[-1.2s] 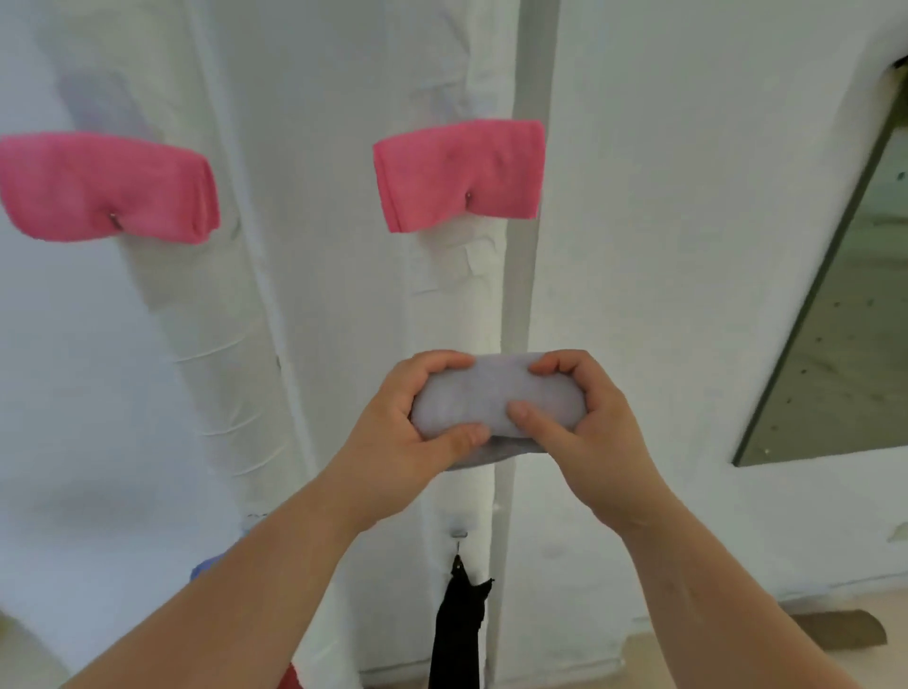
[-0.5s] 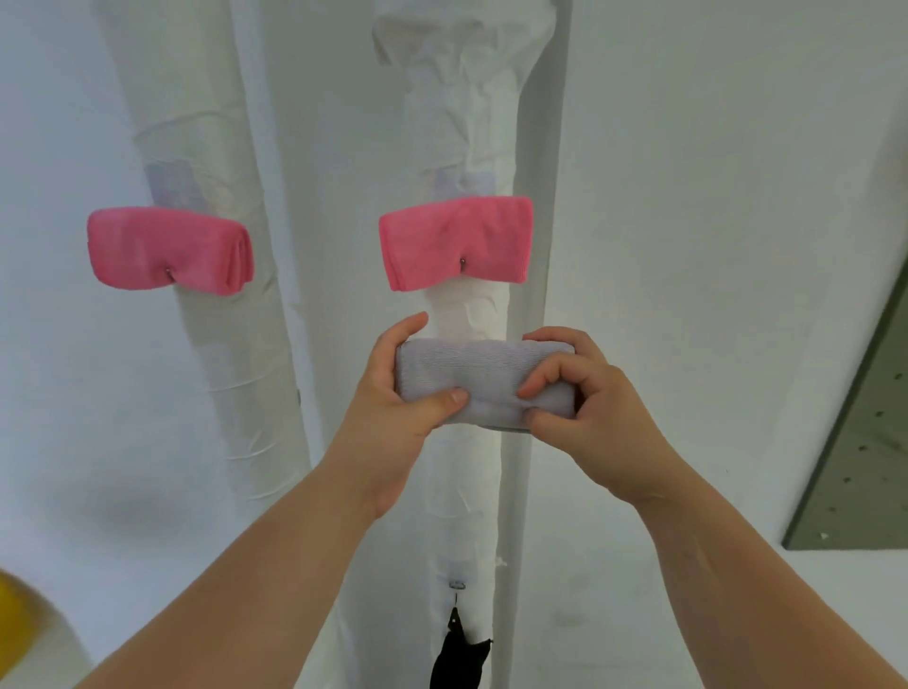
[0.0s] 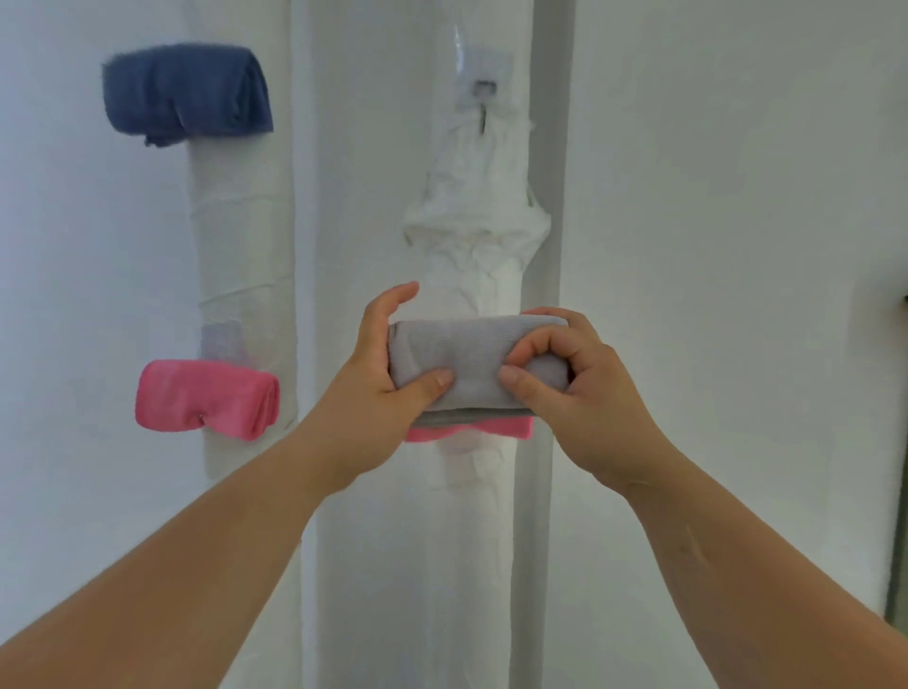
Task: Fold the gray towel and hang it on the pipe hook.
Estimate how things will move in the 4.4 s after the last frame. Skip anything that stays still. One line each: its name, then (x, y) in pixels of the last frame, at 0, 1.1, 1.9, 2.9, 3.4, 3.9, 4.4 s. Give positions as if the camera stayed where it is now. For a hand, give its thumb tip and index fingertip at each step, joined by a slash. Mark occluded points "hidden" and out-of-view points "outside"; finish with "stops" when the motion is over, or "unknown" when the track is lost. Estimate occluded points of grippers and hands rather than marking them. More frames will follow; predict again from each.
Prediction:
folded gray towel: (477, 368) (480, 87) (482, 100) stops
left hand: (445, 366)/(413, 279) (449, 113)/(445, 43) (450, 115)/(469, 63) (455, 132)/(477, 48) (434, 144)/(459, 48) (428, 170)/(465, 83) (418, 185)/(463, 103)
right hand: (502, 376)/(511, 371) (499, 107)/(501, 66) (513, 104)/(503, 63) (498, 121)/(508, 44) (495, 134)/(516, 50) (524, 166)/(524, 76) (523, 183)/(509, 76)

